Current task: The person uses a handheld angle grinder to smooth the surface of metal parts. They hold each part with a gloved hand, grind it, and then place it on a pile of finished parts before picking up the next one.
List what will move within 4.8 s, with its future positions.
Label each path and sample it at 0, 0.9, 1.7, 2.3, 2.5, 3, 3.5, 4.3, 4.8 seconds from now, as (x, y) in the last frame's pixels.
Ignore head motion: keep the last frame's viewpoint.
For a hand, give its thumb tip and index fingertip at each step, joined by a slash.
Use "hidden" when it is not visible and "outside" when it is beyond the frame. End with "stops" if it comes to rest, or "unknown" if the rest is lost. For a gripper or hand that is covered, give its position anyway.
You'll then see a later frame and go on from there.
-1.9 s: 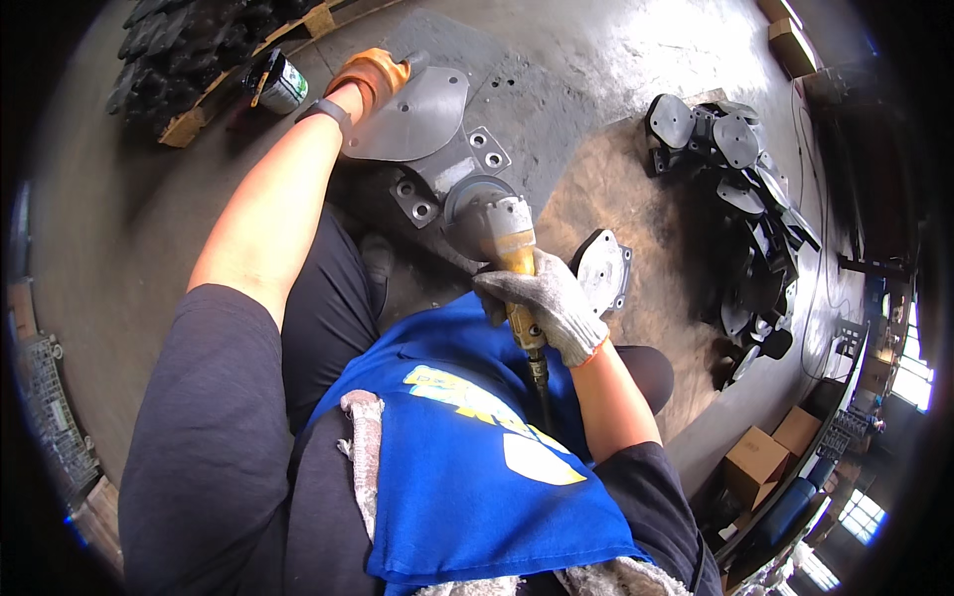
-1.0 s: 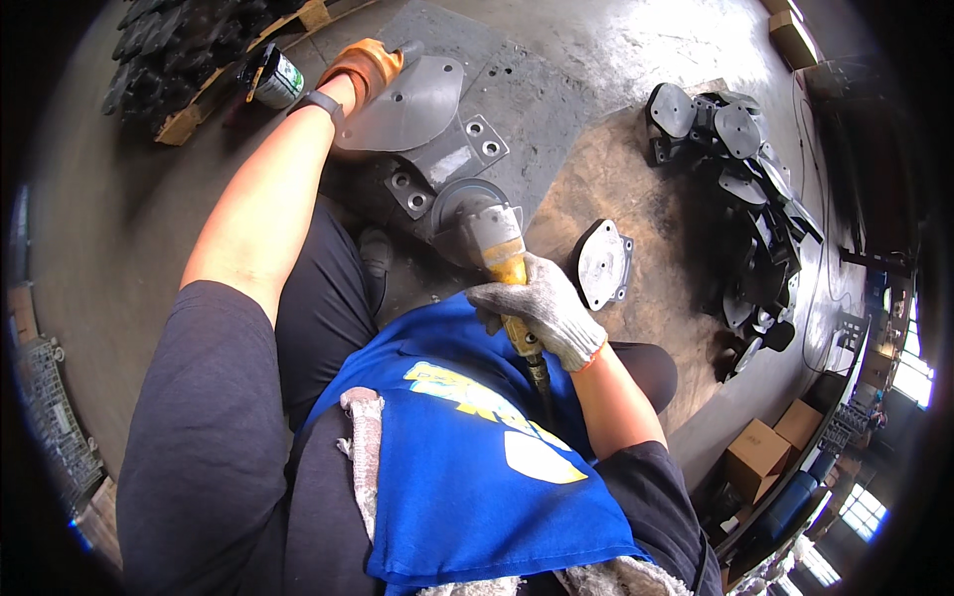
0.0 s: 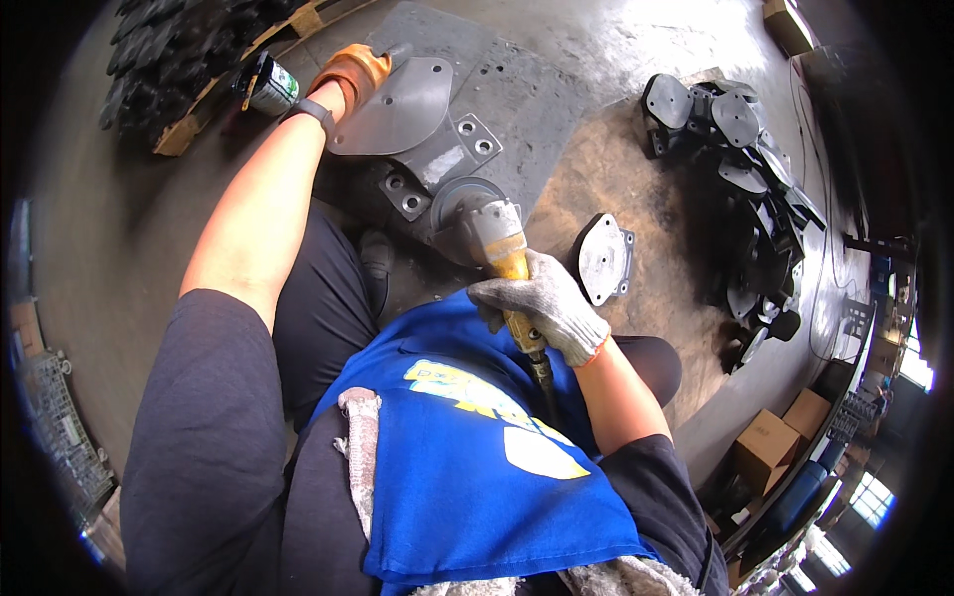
yellow angle grinder: (505, 247) (500, 217) (615, 213) (598, 233) (608, 221) (636, 259) (698, 329) (747, 366) (752, 352)
metal bracket with oval plate: (404, 122) (396, 122) (434, 129) (233, 165) (250, 179) (260, 206) (263, 217) hidden hidden
metal bracket with oval plate: (665, 107) (665, 107) (665, 107) (665, 107) (665, 107) (665, 107) (665, 107) (661, 102) (635, 130)
left hand: (395, 80)/(371, 67) (360, 78)/(371, 59) (405, 84)/(390, 84) (221, 126)/(208, 138) (247, 164)/(238, 171) (223, 198)/(235, 204) (245, 18)/(258, 6) (633, 81)/(622, 74) (620, 119)/(616, 119)
right hand: (473, 292)/(482, 285) (473, 260)/(482, 262) (599, 224)/(574, 213) (585, 241)/(562, 235) (609, 237)/(585, 230) (634, 267)/(619, 252) (705, 320)/(687, 299) (737, 370)/(723, 353) (732, 365)/(727, 351)

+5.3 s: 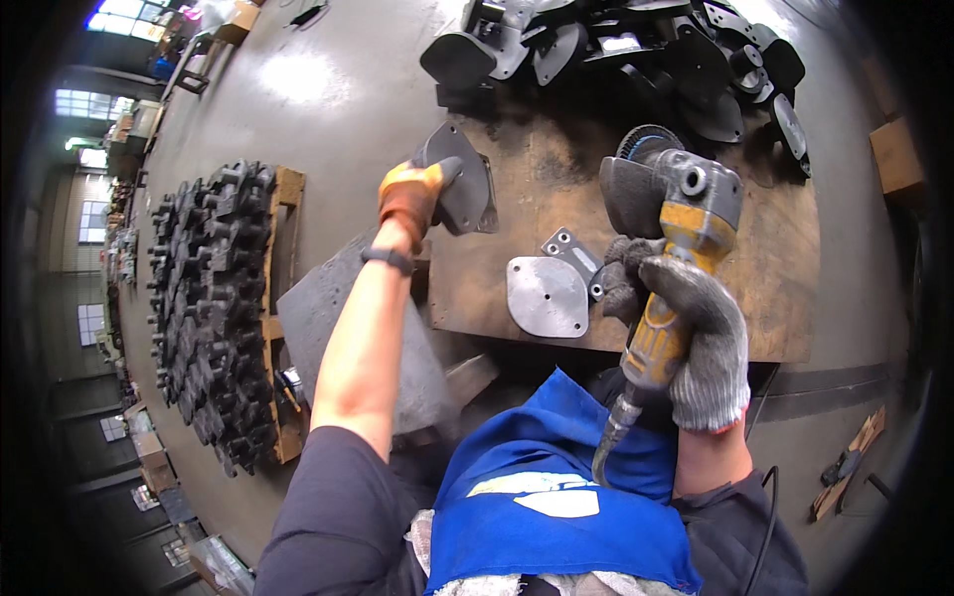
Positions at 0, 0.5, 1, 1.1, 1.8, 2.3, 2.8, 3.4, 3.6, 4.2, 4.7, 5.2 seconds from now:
yellow angle grinder: (689, 235) (560, 345) (430, 397) (419, 411) (408, 390) (379, 394) (368, 396) (381, 391) (373, 390) (370, 392) (373, 372) (378, 367)
metal bracket with oval plate: (458, 180) (336, 378) (349, 347) (341, 361) (349, 361) (360, 356) (347, 379) stops
left hand: (452, 163)/(437, 172) (306, 367)/(324, 353) (280, 355)/(293, 375) (288, 357)/(294, 367) (316, 347)/(314, 349) (326, 335)/(321, 340) (305, 340)/(306, 346) stops
right hand: (674, 273)/(637, 259) (537, 370)/(528, 361) (425, 434)/(433, 411) (416, 442)/(425, 424) (416, 428)/(428, 415) (390, 431)/(410, 424) (376, 427)/(399, 420) (388, 426)/(405, 413) (382, 423)/(399, 415) (383, 424)/(403, 418) (384, 402)/(403, 397) (386, 400)/(404, 391)

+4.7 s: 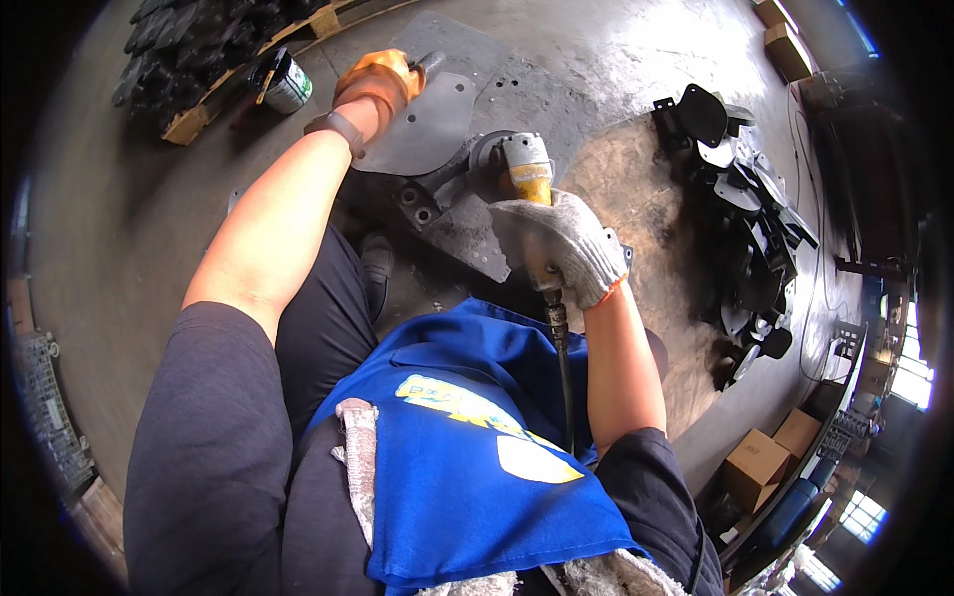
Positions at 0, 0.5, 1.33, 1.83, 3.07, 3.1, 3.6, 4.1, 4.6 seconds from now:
yellow angle grinder: (529, 180) (535, 182) (516, 216) (515, 211) (499, 253) (495, 253) (488, 257) (486, 249) (498, 250)
metal bracket with oval plate: (423, 137) (424, 138) (407, 135) (404, 134) (415, 133) stops
left hand: (417, 68)/(397, 64) (418, 66)/(394, 63) (388, 77)/(371, 76) (376, 80)/(365, 73) (393, 76)/(377, 71) (398, 75)/(377, 71) (396, 77)/(379, 71) (389, 81)/(375, 75) (373, 81)/(374, 77)
right hand: (506, 210)/(511, 223) (507, 210)/(509, 218) (489, 255)/(495, 259) (489, 247)/(495, 251) (471, 290)/(484, 295) (468, 290)/(482, 293) (462, 295)/(478, 295) (463, 294)/(479, 290) (472, 295)/(486, 291)

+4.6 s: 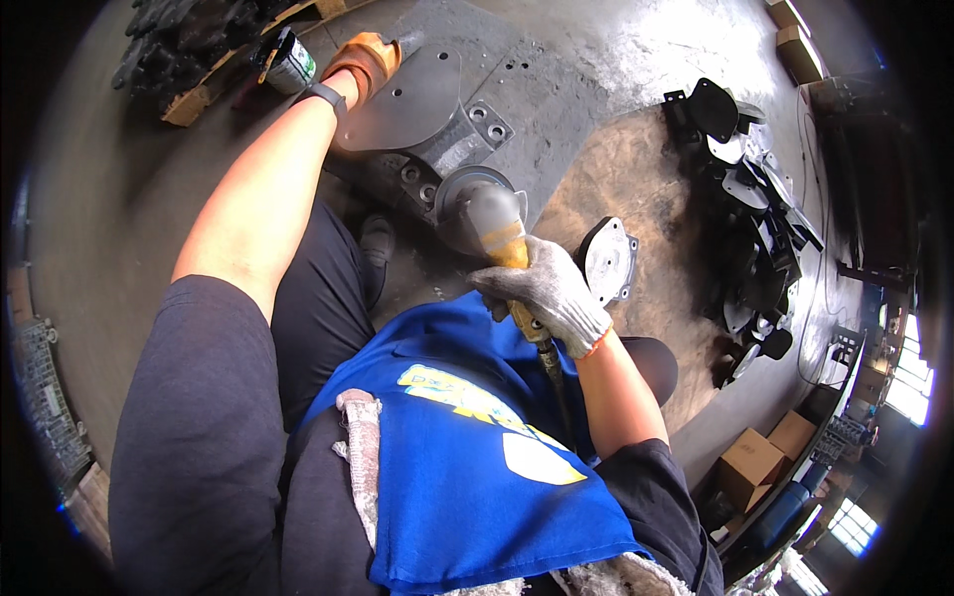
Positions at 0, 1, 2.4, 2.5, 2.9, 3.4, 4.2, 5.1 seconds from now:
yellow angle grinder: (502, 235) (492, 220) (525, 207) (521, 200) (537, 217) (524, 208) (501, 235) (507, 239)
left hand: (377, 61)/(378, 57) (403, 54)/(376, 51) (397, 61)/(374, 54) (401, 60)/(374, 54) (376, 61)/(375, 58) (376, 57)/(369, 52) (397, 61)/(371, 51) (375, 57)/(374, 55)
right hand: (474, 281)/(489, 278) (466, 265)/(480, 260) (490, 239)/(495, 239) (488, 236)/(495, 235) (504, 247)/(510, 250) (493, 242)/(496, 241) (474, 276)/(487, 271) (479, 282)/(490, 278)

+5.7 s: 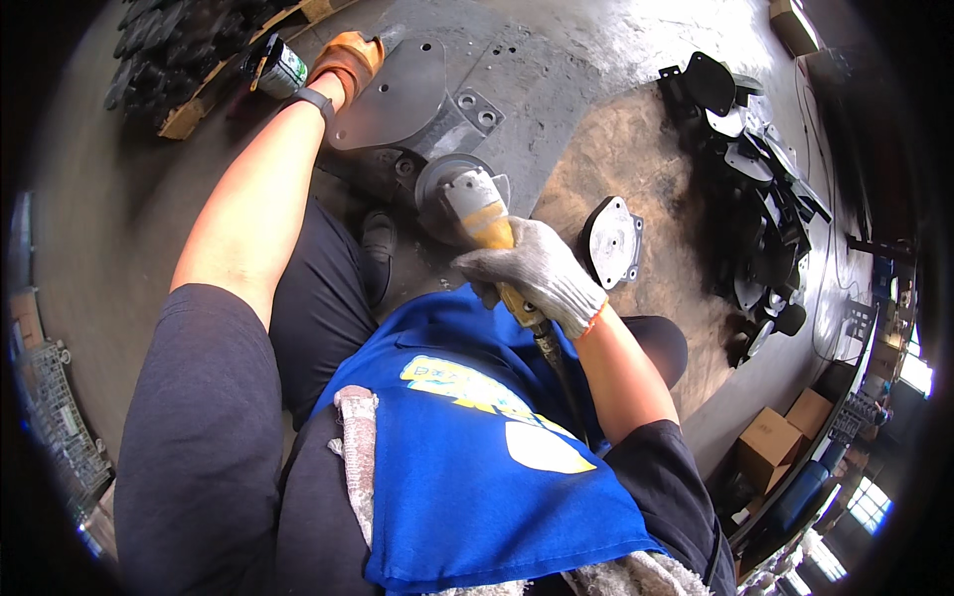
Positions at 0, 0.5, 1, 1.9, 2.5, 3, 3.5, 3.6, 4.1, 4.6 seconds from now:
yellow angle grinder: (483, 219) (491, 224) (501, 223) (479, 204) (498, 205) (504, 185) (550, 198) (593, 193) (593, 219) (504, 207)
left hand: (382, 60)/(366, 49) (379, 57)/(362, 50) (387, 50)/(358, 48) (375, 55)/(358, 52) (383, 55)/(358, 50) (353, 57)/(354, 52) (363, 58)/(359, 54) (365, 55)/(357, 52) (373, 42)/(361, 46) (392, 44)/(366, 43)
right hand: (465, 267)/(481, 263) (470, 271)/(485, 271) (475, 263)/(489, 273) (463, 257)/(479, 255) (471, 250)/(482, 256) (474, 232)/(484, 232) (522, 229)/(526, 231) (561, 222)/(558, 216) (563, 232)/(557, 227) (474, 244)/(485, 247)

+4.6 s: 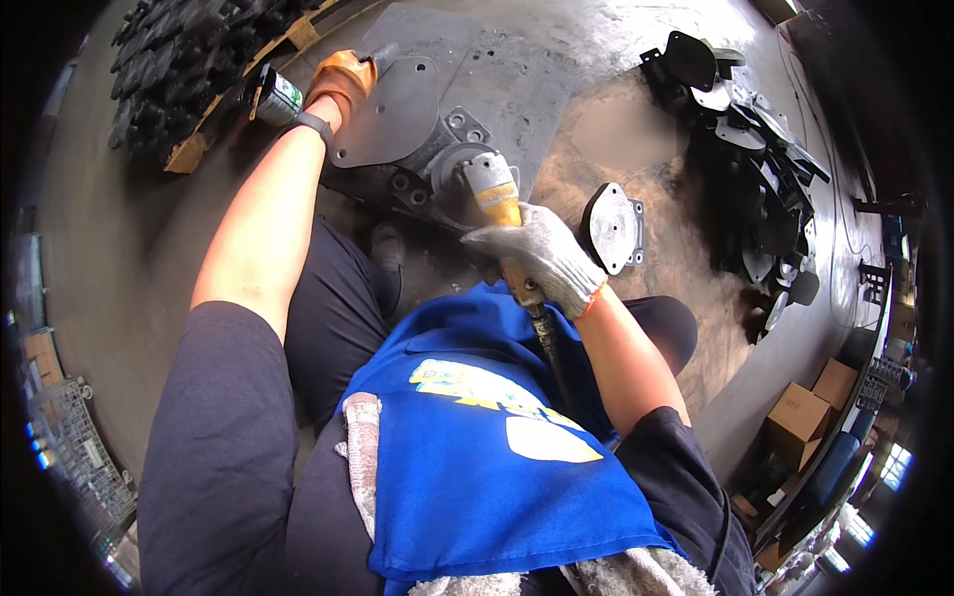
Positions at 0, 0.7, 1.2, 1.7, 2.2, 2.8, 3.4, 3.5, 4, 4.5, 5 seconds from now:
yellow angle grinder: (496, 200) (503, 196) (509, 178) (546, 180) (579, 186) (568, 186) (583, 208) (606, 215) (653, 261) (733, 309) (731, 317)
metal bracket with oval plate: (398, 124) (401, 121) (400, 120) (393, 121) (419, 116) (203, 165) (225, 339) (236, 338) (246, 355) hidden hidden
left hand: (376, 63)/(352, 65) (376, 62)/(352, 64) (377, 62)/(353, 67) (363, 77)/(346, 74) (384, 94)/(368, 91) (184, 170)/(173, 174) (194, 336)/(205, 338) (210, 344)/(218, 339) (266, 355)/(264, 343) (155, 143)/(194, 102) (574, 211)/(576, 224)
right hand: (471, 237)/(483, 240) (476, 232)/(488, 238) (492, 210)/(490, 215) (520, 205)/(516, 208) (553, 193)/(554, 195) (546, 200)/(549, 198) (576, 206)/(563, 210) (603, 213)/(589, 210) (653, 242)/(631, 229) (747, 300)/(741, 269) (737, 315)/(721, 296)

